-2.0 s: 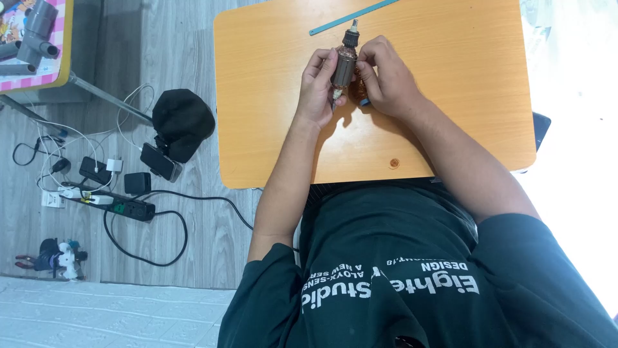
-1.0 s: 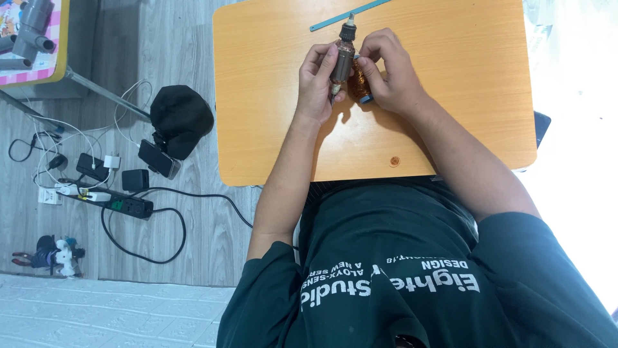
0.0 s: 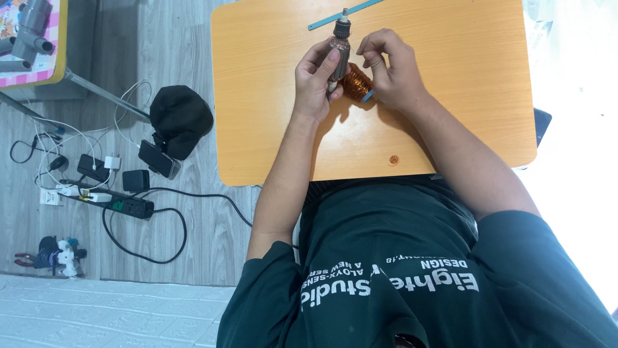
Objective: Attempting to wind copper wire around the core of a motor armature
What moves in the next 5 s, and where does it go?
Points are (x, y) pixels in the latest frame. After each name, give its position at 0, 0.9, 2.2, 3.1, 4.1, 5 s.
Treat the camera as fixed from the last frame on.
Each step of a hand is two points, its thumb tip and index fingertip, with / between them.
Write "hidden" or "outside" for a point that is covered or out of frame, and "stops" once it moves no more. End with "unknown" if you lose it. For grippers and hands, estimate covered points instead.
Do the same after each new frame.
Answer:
left hand: (336, 52)/(337, 40) (348, 56)/(341, 46) (350, 61)/(345, 49) (329, 48)/(332, 44) (334, 49)/(332, 45) (328, 51)/(340, 41)
right hand: (368, 50)/(366, 52) (359, 54)/(358, 56) (352, 57)/(361, 59) (342, 71)/(351, 67) (352, 61)/(346, 50) (352, 58)/(349, 37)

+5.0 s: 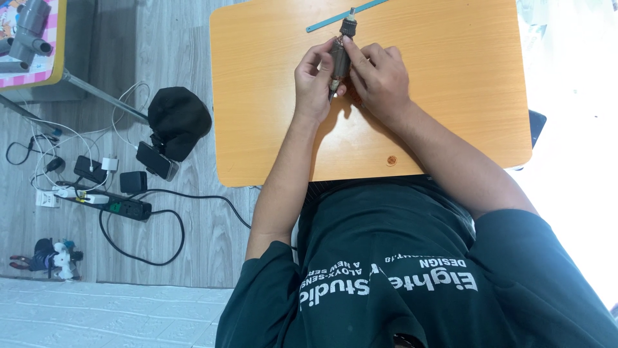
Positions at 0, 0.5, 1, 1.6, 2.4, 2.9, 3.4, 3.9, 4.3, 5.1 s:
left hand: (326, 53)/(338, 43) (329, 48)/(335, 47) (326, 51)/(327, 53) (328, 48)/(330, 54) (328, 52)/(333, 51) (327, 51)/(329, 57) (325, 50)/(332, 46) (326, 51)/(329, 53) (329, 47)/(328, 57) (332, 53)/(334, 50)
right hand: (350, 60)/(347, 39) (348, 62)/(339, 42) (350, 61)/(339, 51) (352, 63)/(344, 49) (358, 64)/(354, 65) (353, 62)/(354, 59) (352, 59)/(352, 57) (356, 55)/(355, 54) (354, 55)/(354, 56) (354, 54)/(350, 51)

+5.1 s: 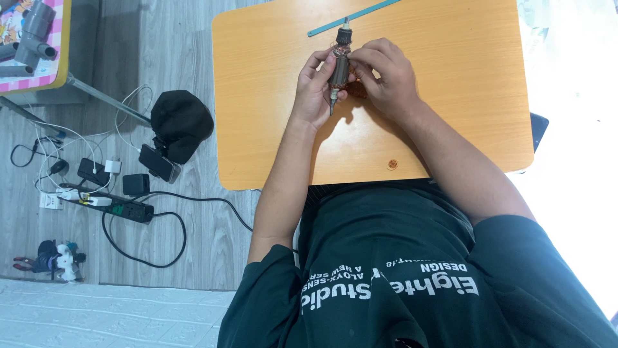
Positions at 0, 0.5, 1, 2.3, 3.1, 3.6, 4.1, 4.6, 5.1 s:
right hand: (355, 59)/(351, 56) (344, 68)/(341, 47) (350, 67)/(355, 56) (353, 58)/(354, 56) (354, 55)/(355, 58) (351, 59)/(353, 62) (352, 59)/(346, 58) (350, 58)/(346, 51) (353, 59)/(353, 53)

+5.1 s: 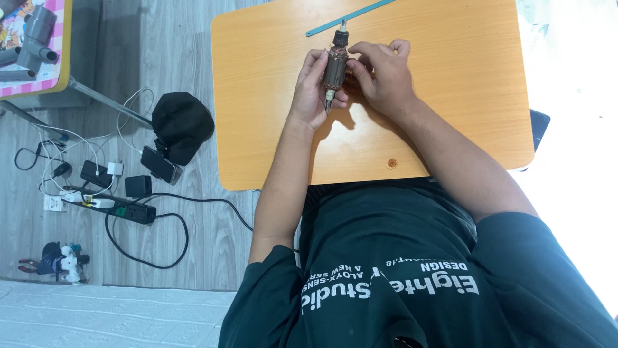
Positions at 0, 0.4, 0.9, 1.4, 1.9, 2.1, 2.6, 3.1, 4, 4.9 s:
motor armature: (335, 71) (335, 72) (337, 75) (335, 72) (333, 75) (333, 76) (334, 73) (325, 66) (323, 67) (324, 62)
spool of copper wire: (353, 86) (353, 86) (353, 86) (353, 86) (353, 86) (353, 86) (353, 86) (346, 72) (348, 54) (361, 46)
left hand: (327, 53)/(329, 62) (328, 54)/(324, 68) (328, 56)/(332, 63) (326, 54)/(333, 49) (327, 56)/(332, 60) (328, 56)/(326, 69) (331, 55)/(327, 67) (318, 48)/(320, 57) (314, 49)/(319, 56) (311, 49)/(333, 47)
right hand: (351, 60)/(351, 53) (352, 60)/(352, 50) (346, 65)/(358, 50) (346, 61)/(348, 55) (343, 63)/(339, 60) (343, 62)/(341, 61) (343, 59)/(339, 56) (333, 87)/(334, 51) (347, 74)/(341, 35) (353, 60)/(356, 24)

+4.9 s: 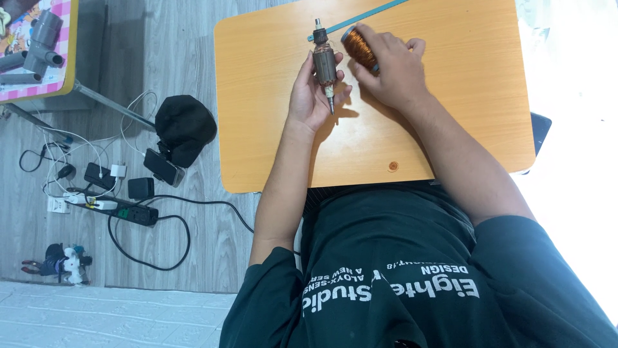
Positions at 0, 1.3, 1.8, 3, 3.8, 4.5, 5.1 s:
motor armature: (324, 66) (330, 75) (333, 76) (336, 75) (336, 77) (333, 75) (329, 72)
spool of copper wire: (361, 50) (363, 49) (365, 65) (362, 59) stops
left hand: (312, 53)/(334, 51) (319, 54)/(341, 61) (323, 57)/(340, 64) (329, 56)/(341, 62) (332, 57)/(335, 66) (321, 52)/(340, 60) (320, 55)/(339, 51)
right hand: (354, 63)/(356, 28) (350, 66)/(341, 58) (351, 66)/(345, 53) (358, 63)/(345, 65) (358, 67)/(342, 68) (349, 59)/(353, 64) (354, 60)/(354, 60)

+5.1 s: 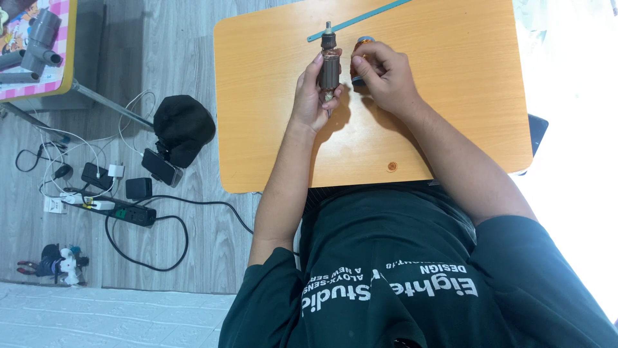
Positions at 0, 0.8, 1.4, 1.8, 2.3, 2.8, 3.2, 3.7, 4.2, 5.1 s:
motor armature: (329, 72) (336, 76) (334, 77) (334, 78) (339, 74) (340, 71) (320, 67) (334, 71) (338, 69) (308, 62)
left hand: (321, 55)/(340, 51) (326, 56)/(347, 59) (325, 54)/(347, 57) (330, 57)/(347, 58) (333, 60)/(346, 64) (345, 69)/(345, 49) (304, 53)/(330, 51) (328, 59)/(339, 52) (351, 72)/(341, 53) (307, 57)/(300, 46)
right hand: (354, 60)/(354, 61) (350, 67)/(348, 63) (352, 70)/(346, 62) (351, 74)/(345, 66) (351, 67)/(350, 63) (353, 65)/(352, 62) (390, 30)/(390, 35) (352, 75)/(353, 76) (356, 84)/(351, 81) (388, 37)/(379, 38)

